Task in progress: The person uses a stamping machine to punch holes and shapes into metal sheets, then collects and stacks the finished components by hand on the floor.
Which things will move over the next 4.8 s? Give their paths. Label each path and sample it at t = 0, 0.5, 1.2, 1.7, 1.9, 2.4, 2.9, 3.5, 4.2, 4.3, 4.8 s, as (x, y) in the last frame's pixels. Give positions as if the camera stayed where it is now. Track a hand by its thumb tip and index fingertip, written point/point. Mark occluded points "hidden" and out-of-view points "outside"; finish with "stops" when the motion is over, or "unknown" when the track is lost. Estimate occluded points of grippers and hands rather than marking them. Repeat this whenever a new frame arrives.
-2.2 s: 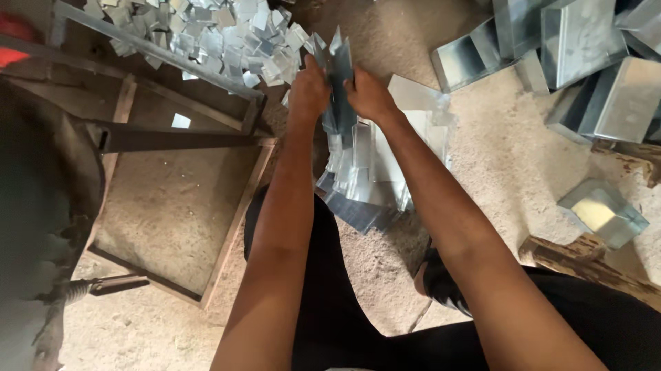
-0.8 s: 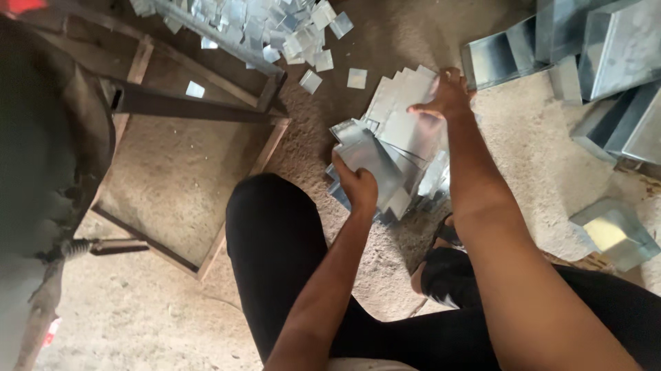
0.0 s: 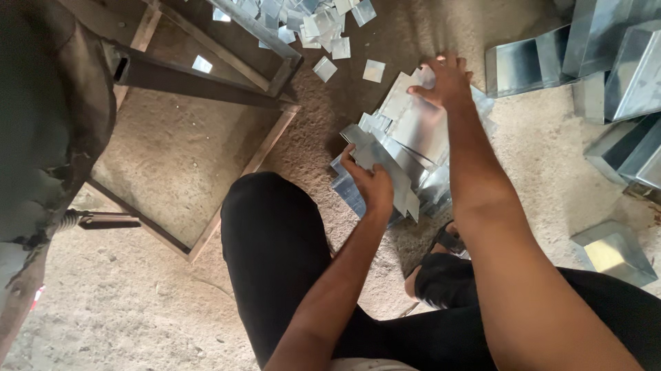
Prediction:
stack of notched metal sheets: (382, 168) (389, 171) (397, 169) (400, 171) (398, 169) (403, 169) (403, 170) (406, 172) (404, 179) (404, 180) (378, 200)
notched metal sheet: (423, 124) (424, 127) (436, 118) (433, 123) (431, 124) (447, 127) (436, 157) hidden hidden hidden hidden
notched metal sheet: hidden hidden hidden hidden hidden hidden (455, 125) (455, 125) (443, 140) (441, 152) (396, 207)
left hand: (377, 166)/(353, 144) (377, 170)/(357, 152) (382, 164)/(361, 139) (384, 166)/(365, 140) (384, 163)/(365, 138) (387, 163)/(368, 138) (391, 154)/(371, 140) (397, 162)/(372, 135) (387, 168)/(362, 140) (388, 171)/(364, 144) (368, 179)/(348, 165)
right hand: (409, 94)/(423, 63) (418, 86)/(451, 53) (433, 95)/(437, 61) (424, 95)/(435, 55) (431, 113)/(429, 73) (436, 99)/(449, 62) (414, 117)/(419, 117) (473, 140)/(487, 105) (457, 127)/(456, 102) (454, 143)/(448, 117) (396, 190)/(387, 172)

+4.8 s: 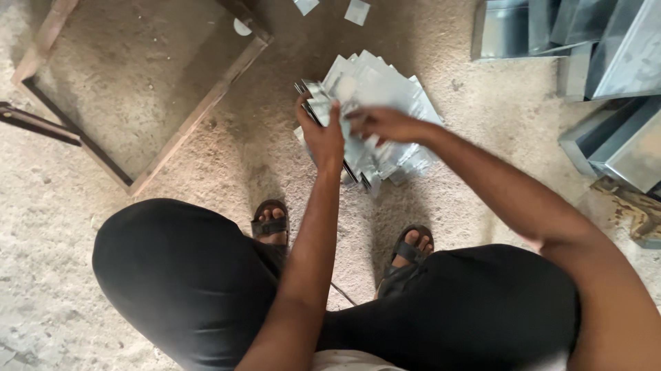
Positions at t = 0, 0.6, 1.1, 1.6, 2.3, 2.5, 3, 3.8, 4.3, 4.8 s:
stack of notched metal sheets: (336, 139) (314, 166) (318, 160) (320, 159) (317, 158) (317, 160) (315, 160) (315, 153) stops
notched metal sheet: (382, 98) (349, 134) hidden hidden hidden hidden hidden hidden hidden hidden
notched metal sheet: hidden hidden (359, 110) (350, 132) hidden hidden hidden hidden hidden hidden
left hand: (327, 112)/(308, 94) (298, 154)/(279, 125) (310, 133)/(285, 117) (306, 128)/(288, 116) (309, 140)/(290, 120) (308, 139)/(287, 118) (307, 135)/(286, 117) (316, 119)/(284, 112) (313, 126)/(291, 114) (311, 127)/(290, 114)
right hand: (355, 128)/(352, 114) (360, 111)/(371, 106) (343, 122)/(354, 92) (356, 130)/(358, 110) (389, 114)/(404, 93) (392, 101)/(400, 94) (351, 122)/(360, 103) (344, 117)/(333, 128) (395, 102)/(402, 96) (386, 106)/(396, 74)

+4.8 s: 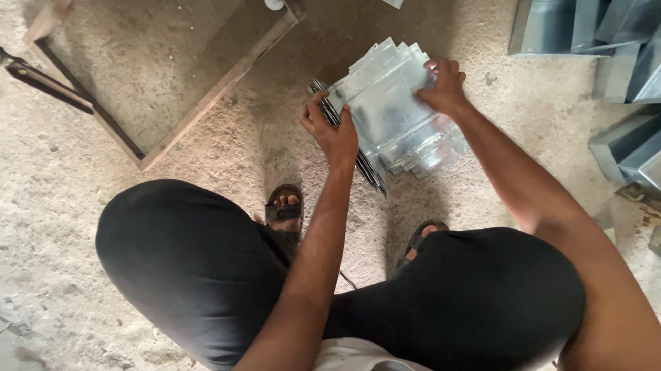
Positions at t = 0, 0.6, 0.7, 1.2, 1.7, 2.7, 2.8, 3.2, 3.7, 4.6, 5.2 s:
stack of notched metal sheets: (349, 137) (350, 138) (350, 140) (350, 141) (350, 138) (349, 155) (353, 149) (347, 144) (344, 140) (380, 114) (531, 246)
notched metal sheet: (387, 108) (388, 109) (388, 109) (391, 107) (360, 132) hidden hidden hidden hidden hidden hidden
left hand: (345, 109)/(327, 93) (333, 100)/(328, 94) (332, 101)/(327, 93) (331, 103)/(325, 97) (342, 96)/(307, 89) (350, 119)/(319, 103) (355, 118)/(319, 102) (328, 56)/(290, 28) (337, 86)/(310, 108) (374, 51)/(355, 65) (625, 207)/(584, 165)
right hand: (416, 96)/(429, 63) (410, 99)/(418, 67) (408, 99)/(416, 62) (417, 82)/(418, 56) (363, 106)/(353, 112) (380, 165)/(371, 186) (376, 163)/(370, 181) (376, 160)/(371, 173) (374, 157)/(370, 176) (439, 146)/(456, 147) (600, 361)/(594, 370)

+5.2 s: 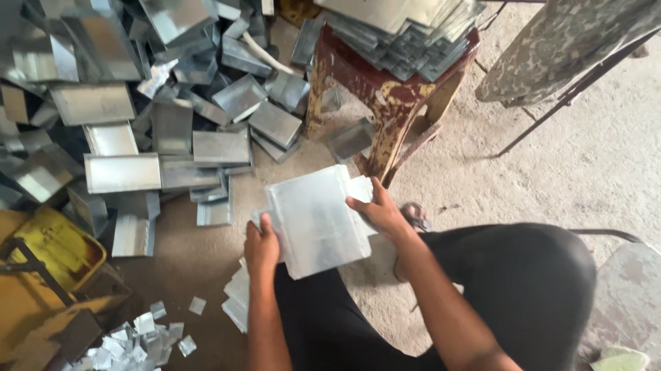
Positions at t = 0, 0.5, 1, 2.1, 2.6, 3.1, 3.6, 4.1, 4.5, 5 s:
stack of notched metal sheets: (315, 222) (389, 54) outside outside outside hidden hidden hidden hidden hidden
left hand: (266, 214)/(258, 222) (328, 75)/(315, 69) outside (371, 6)/outside (302, 127)/(285, 107) (262, 323)/(240, 335) (249, 285)/(220, 283) (169, 298)/(152, 318) (281, 320)/(287, 348) (280, 317)/(285, 346)
right hand: (348, 200)/(373, 179) outside outside outside outside (259, 109)/(258, 112) (266, 248)/(256, 236) (255, 280)/(240, 269) (253, 276)/(243, 264) (243, 281)/(240, 271)

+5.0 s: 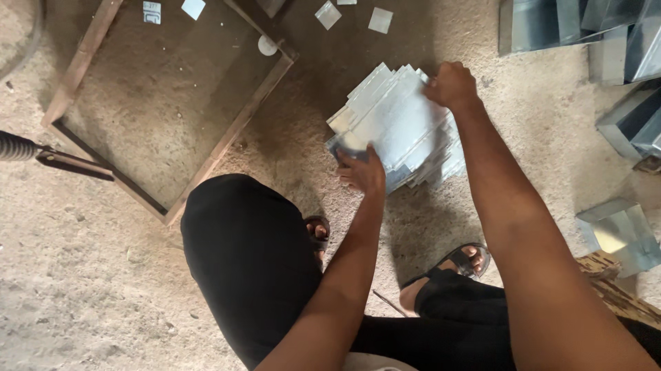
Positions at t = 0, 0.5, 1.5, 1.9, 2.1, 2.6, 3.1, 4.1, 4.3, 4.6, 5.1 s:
stack of notched metal sheets: (390, 126) (380, 127) (356, 160) (353, 168) (354, 171) (329, 149) (326, 146) (335, 169) (349, 172) (353, 178) (357, 179)
notched metal sheet: hidden hidden (380, 147) (375, 136) (378, 144) (366, 104) (329, 144) hidden hidden hidden hidden
notched metal sheet: hidden hidden hidden hidden hidden hidden (401, 125) (392, 140) (388, 141) (393, 145) (377, 165)
left hand: (371, 146)/(335, 153) (394, 147)/(357, 140) (349, 137)/(335, 128) (349, 153)/(334, 129) (347, 153)/(332, 124) (310, 139)/(300, 110) (326, 129)/(305, 113) (315, 145)/(306, 137) (332, 153)/(324, 143) (333, 163)/(321, 152) (349, 143)/(336, 139)
right hand: (420, 91)/(433, 82) (411, 100)/(425, 77) (379, 154)/(382, 141) (393, 134)/(405, 114) (387, 128)/(388, 117) (368, 84)/(369, 63) (341, 141)/(337, 133) (399, 144)/(422, 110) (402, 137)/(425, 110) (407, 137)/(420, 120) (372, 171)/(391, 160)

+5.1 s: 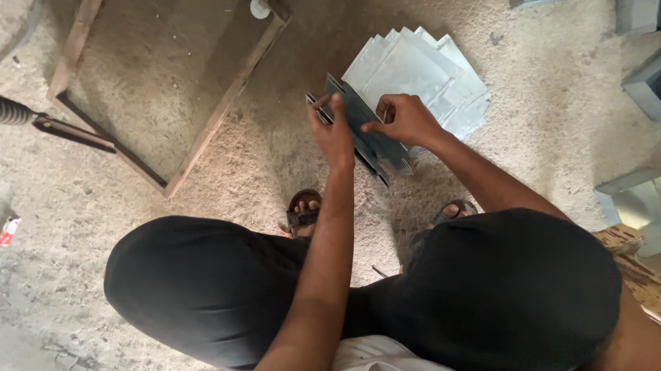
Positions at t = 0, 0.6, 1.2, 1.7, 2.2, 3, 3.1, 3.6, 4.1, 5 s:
notched metal sheet: (408, 77) (367, 117) hidden hidden hidden hidden hidden hidden hidden hidden
notched metal sheet: hidden hidden (400, 90) (386, 113) (370, 131) hidden hidden hidden hidden hidden
notched metal sheet: hidden hidden hidden hidden (418, 92) (408, 112) (406, 111) (371, 127) hidden hidden
left hand: (339, 101)/(327, 99) (327, 113)/(319, 99) (336, 111)/(327, 106) (336, 109)/(328, 106) (345, 102)/(330, 102) (337, 111)/(324, 103) (336, 108)/(325, 104) (338, 99)/(325, 94) (334, 105)/(327, 104) (335, 109)/(325, 102)
right hand: (364, 133)/(386, 122) (378, 122)/(382, 111) (422, 86)/(451, 47) (403, 112)/(416, 101) (370, 147)/(391, 135) (415, 107)/(443, 87) (413, 107)/(438, 92) (375, 131)/(380, 118) (447, 73)/(471, 50) (425, 85)/(450, 44)

